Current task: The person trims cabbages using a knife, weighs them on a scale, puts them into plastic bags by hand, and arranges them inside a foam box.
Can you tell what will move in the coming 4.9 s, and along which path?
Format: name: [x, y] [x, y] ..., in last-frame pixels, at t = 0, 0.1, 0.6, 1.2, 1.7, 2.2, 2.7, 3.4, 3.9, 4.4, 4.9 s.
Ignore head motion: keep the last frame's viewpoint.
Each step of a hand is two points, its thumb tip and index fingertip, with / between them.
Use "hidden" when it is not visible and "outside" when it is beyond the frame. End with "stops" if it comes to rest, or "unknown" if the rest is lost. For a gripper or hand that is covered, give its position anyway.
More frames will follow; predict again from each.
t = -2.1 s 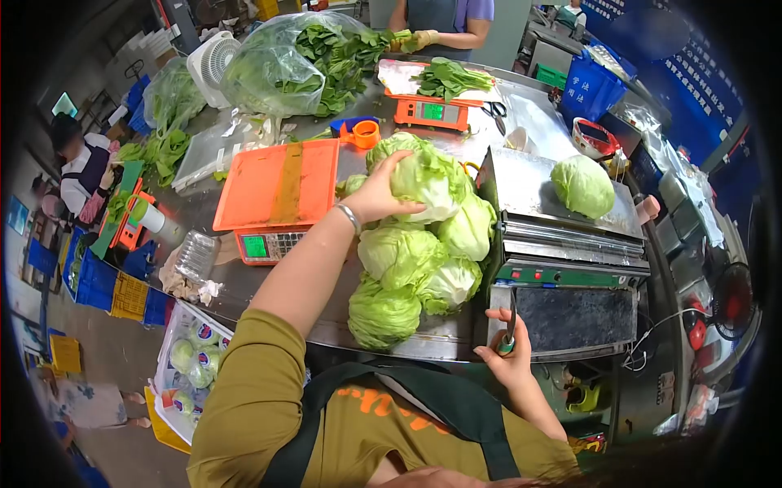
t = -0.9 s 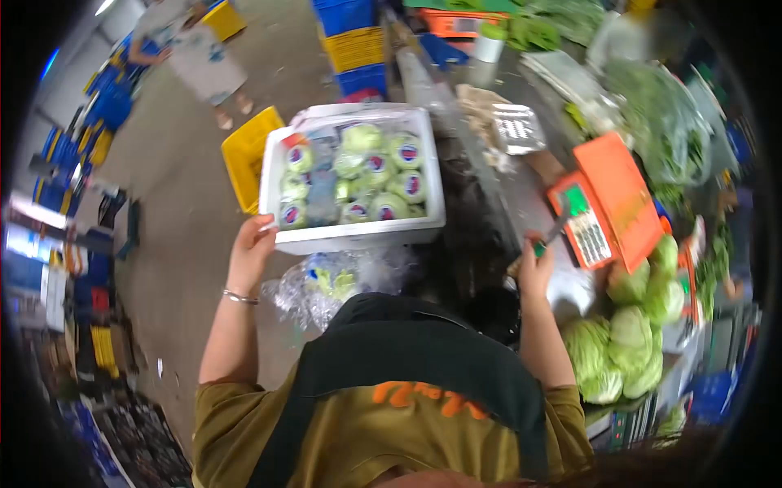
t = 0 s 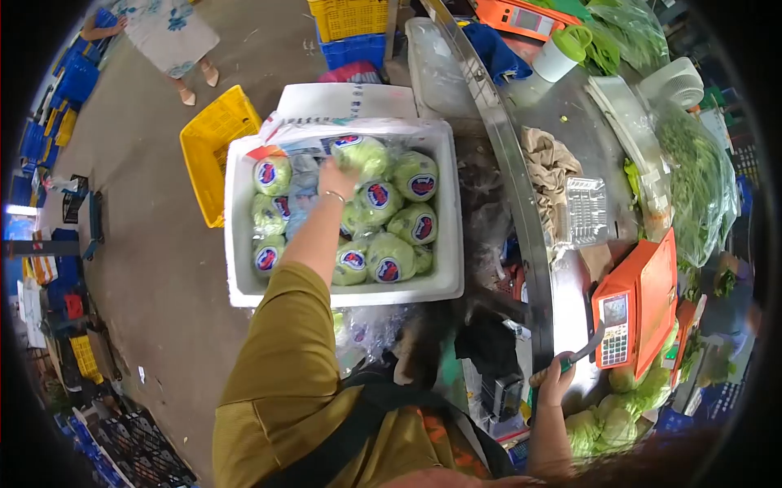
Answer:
green-handled curved knife: [574, 357] [575, 360] [575, 361] [569, 353] [555, 377] hidden hidden hidden hidden hidden hidden
green cabbage: [362, 157] [362, 157] [370, 181] [397, 234] [431, 412] [531, 487] [481, 456] [459, 446] [504, 432] [515, 394] [468, 424]
clear plastic wrapper: [359, 155] [360, 155] [368, 184] [394, 226] [437, 378] [508, 477] [423, 438] [434, 437] [476, 413] [480, 424] outside
left hand: [355, 168]/[340, 160] [357, 152]/[342, 146] [367, 168]/[353, 158] [396, 226]/[387, 224] [450, 414]/[434, 410] outside outside [421, 459]/[424, 442] outside outside unknown
right hand: [555, 360]/[555, 361] [555, 363]/[555, 362] [553, 365]/[554, 364] [548, 358]/[549, 359] [547, 376]/[549, 371] [535, 448]/[477, 455] [502, 427]/[480, 425] [470, 475]/[441, 462] [532, 449]/[498, 446] [552, 415]/[523, 412] [502, 435]/[466, 436]

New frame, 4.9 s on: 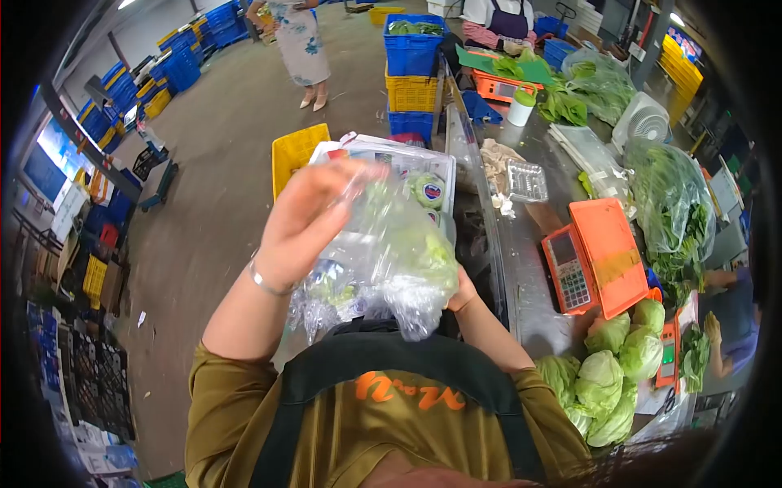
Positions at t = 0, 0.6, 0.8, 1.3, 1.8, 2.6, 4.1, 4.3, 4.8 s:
green-handled curved knife: hidden hidden hidden hidden hidden [400, 173] [357, 298] [361, 302] [366, 306]
green cabbage: [422, 262] [412, 285] [422, 255] [431, 238] [372, 275] [335, 302] [332, 295] [338, 295] [343, 302]
clear plastic wrapper: [393, 256] [404, 270] [418, 266] [410, 276] [412, 296] [374, 243] [344, 262] stops
left hand: [348, 212]/[353, 186] [380, 305]/[396, 269] [386, 283]/[401, 264] [336, 276]/[341, 268] [330, 278]/[351, 249] [282, 274]/[330, 274] [314, 274]/[331, 267] [322, 274]/[339, 267] [331, 282]/[345, 273]
right hand: [444, 255]/[417, 255] [416, 273]/[395, 266] [431, 249]/[407, 237] [461, 235]/[432, 221] [422, 259]/[394, 270] [366, 198]/[370, 192] [369, 300]/[376, 288] [372, 305]/[382, 292] [375, 309]/[387, 299]

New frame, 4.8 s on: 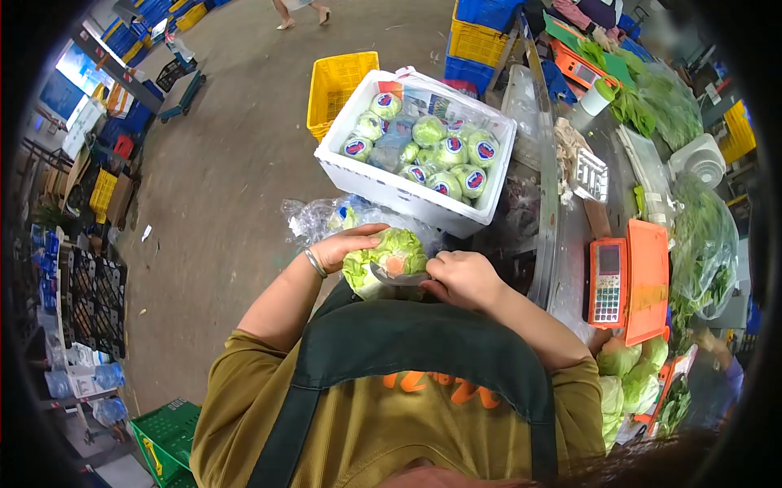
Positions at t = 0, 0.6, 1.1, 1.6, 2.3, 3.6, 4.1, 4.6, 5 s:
green-handled curved knife: [415, 278] [412, 275] [442, 249] [455, 223] [489, 229] [554, 477] [570, 432] [546, 461] [512, 481]
green cabbage: [384, 264] [386, 267] [383, 267] [374, 243] [421, 205] [648, 303] [648, 303] [650, 308] [668, 345]
left hand: [379, 242]/[393, 231] [382, 248]/[394, 235] [370, 243]/[386, 234] [337, 225]/[367, 227] [387, 175]/[414, 174] [667, 277]/[666, 254] [565, 280]/[574, 274] [648, 319]/[674, 296] [680, 350]/[677, 347]
right hand: [425, 285]/[441, 276] [422, 282]/[439, 274] [456, 257]/[469, 251] [436, 248]/[440, 210] [491, 215]/[463, 218] [545, 473]/[553, 466] [556, 431]/[569, 420] [536, 456]/[548, 451] [506, 474]/[516, 472]

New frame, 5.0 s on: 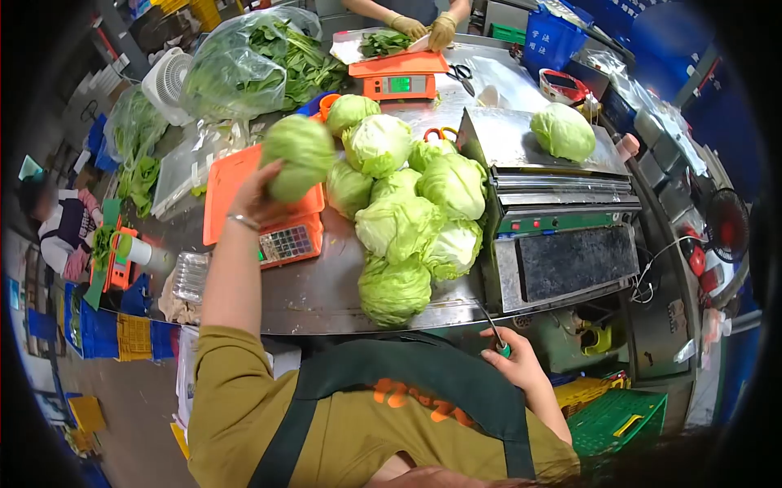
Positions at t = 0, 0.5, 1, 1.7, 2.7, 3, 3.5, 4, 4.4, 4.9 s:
green-handled curved knife: [497, 338] [500, 300] [375, 285] [251, 338] [249, 339] [232, 348] hidden hidden hidden hidden
green cabbage: [297, 156] [415, 158] stops
green cabbage: hidden hidden hidden [256, 409] [211, 407] [169, 443] [283, 426] [228, 407] [201, 363] [249, 412]
clear plastic wrapper: hidden hidden hidden [255, 407] [206, 408] [162, 442] [242, 415] [256, 437] [243, 418] [274, 444]
left hand: [281, 160]/[292, 147] [403, 158]/[372, 135] [285, 383]/[279, 380] [250, 406]/[246, 406] [185, 410]/[188, 410] [137, 450]/[141, 444] [209, 468]/[182, 459] [281, 447]/[260, 432] outside/[271, 479] [226, 473]/[223, 476]
right hand: [484, 357]/[484, 337] [491, 321]/[487, 301] [370, 317]/[359, 316] [256, 351]/[254, 345] [251, 351]/[252, 346] [234, 364]/[228, 359] [252, 415]/[268, 430] [218, 392]/[217, 408] [203, 352]/[194, 371] [233, 396]/[234, 411]

